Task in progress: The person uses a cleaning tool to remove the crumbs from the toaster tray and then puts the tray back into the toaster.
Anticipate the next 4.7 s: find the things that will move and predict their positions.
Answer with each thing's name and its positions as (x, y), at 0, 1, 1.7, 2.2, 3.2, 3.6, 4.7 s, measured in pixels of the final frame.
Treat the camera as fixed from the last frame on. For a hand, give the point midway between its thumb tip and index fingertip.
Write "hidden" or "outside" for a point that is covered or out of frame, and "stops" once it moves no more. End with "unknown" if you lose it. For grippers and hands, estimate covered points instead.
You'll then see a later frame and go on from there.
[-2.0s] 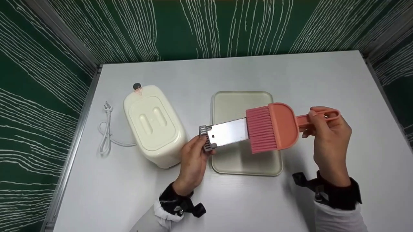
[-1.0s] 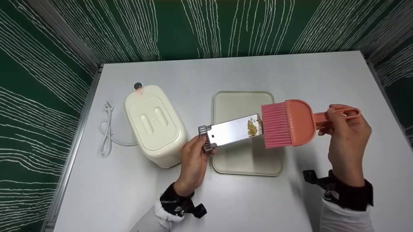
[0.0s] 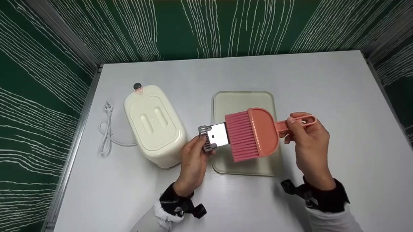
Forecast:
metal toaster crumb tray: (219, 135) (225, 133) (227, 132) (227, 131) (227, 132) (218, 134) (216, 136)
pink hand brush: (263, 131) (275, 128) (289, 125) (297, 123) (296, 120) (264, 130) (258, 132)
right hand: (299, 116) (310, 110) (325, 106) (333, 105) (332, 107) (298, 115) (291, 118)

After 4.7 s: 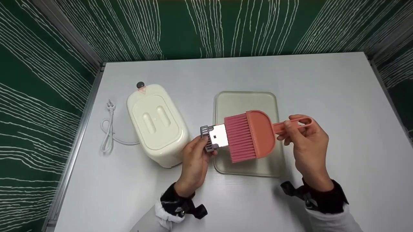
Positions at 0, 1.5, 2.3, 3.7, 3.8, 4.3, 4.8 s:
metal toaster crumb tray: (219, 136) (230, 133) (229, 133) (211, 138) (211, 138) (218, 137) (226, 134)
pink hand brush: (261, 133) (293, 126) (301, 125) (249, 138) (250, 138) (261, 135) (273, 131)
right hand: (295, 120) (330, 110) (341, 108) (283, 126) (283, 125) (294, 121) (308, 116)

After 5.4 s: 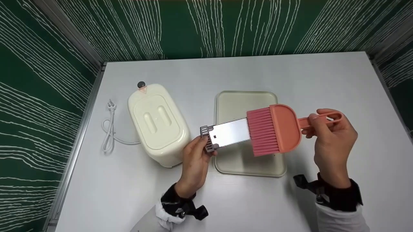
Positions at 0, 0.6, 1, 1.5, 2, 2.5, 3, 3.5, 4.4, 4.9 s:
metal toaster crumb tray: (229, 133) (229, 132) (229, 131) (229, 130) (218, 135) (214, 138) (222, 135) (227, 133) stops
pink hand brush: (285, 128) (296, 125) (300, 123) (307, 119) (264, 133) (253, 137) (267, 132) (278, 128) (293, 125) (299, 124)
right hand: (322, 113) (333, 111) (339, 110) (346, 108) (300, 120) (288, 126) (303, 120) (315, 115) (331, 112) (338, 111)

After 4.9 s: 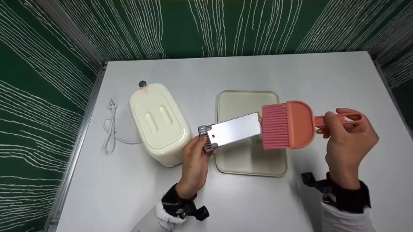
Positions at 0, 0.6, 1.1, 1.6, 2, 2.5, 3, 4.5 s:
metal toaster crumb tray: (229, 131) (229, 131) (218, 137) (216, 141) (218, 142) (224, 139) (230, 136) (228, 131)
pink hand brush: (301, 124) (295, 123) (262, 136) (256, 141) (257, 141) (269, 137) (282, 133) (296, 130)
left hand: (217, 133) (217, 134) (221, 136) (224, 138) (225, 139) (223, 138) (220, 136) (215, 135)
right hand: (340, 111) (335, 115) (298, 126) (290, 129) (293, 129) (304, 125) (319, 119) (336, 117)

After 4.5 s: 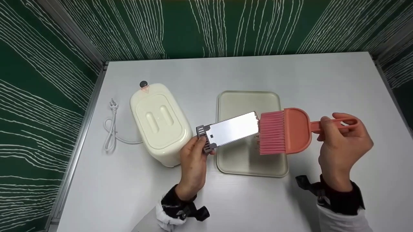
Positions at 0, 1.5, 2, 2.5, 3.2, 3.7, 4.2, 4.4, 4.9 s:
metal toaster crumb tray: (228, 131) (218, 142) (221, 138) (229, 136) (230, 133) (230, 132) (229, 130) (229, 130) (220, 136)
pink hand brush: (297, 130) (259, 140) (266, 136) (280, 132) (297, 128) (301, 128) (304, 131) (306, 129) (268, 136)
left hand: (216, 134) (226, 139) (223, 137) (221, 136) (220, 135) (218, 134) (217, 134) (217, 135) (220, 135)
right hand: (338, 116) (295, 129) (302, 125) (318, 119) (337, 116) (341, 115) (345, 116) (348, 118) (307, 126)

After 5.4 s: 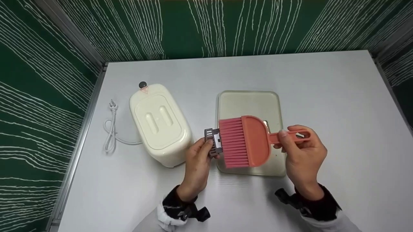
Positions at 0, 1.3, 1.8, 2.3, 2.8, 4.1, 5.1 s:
metal toaster crumb tray: (216, 141) (227, 135) (228, 133) (228, 132) (227, 131) (223, 135) (219, 142)
pink hand brush: (256, 140) (280, 132) (289, 128) (296, 126) (297, 128) (273, 134) (260, 141)
left hand: (223, 138) (219, 136) (216, 135) (216, 134) (215, 134) (220, 136) (224, 140)
right hand: (293, 130) (317, 120) (329, 116) (336, 114) (338, 116) (311, 123) (296, 130)

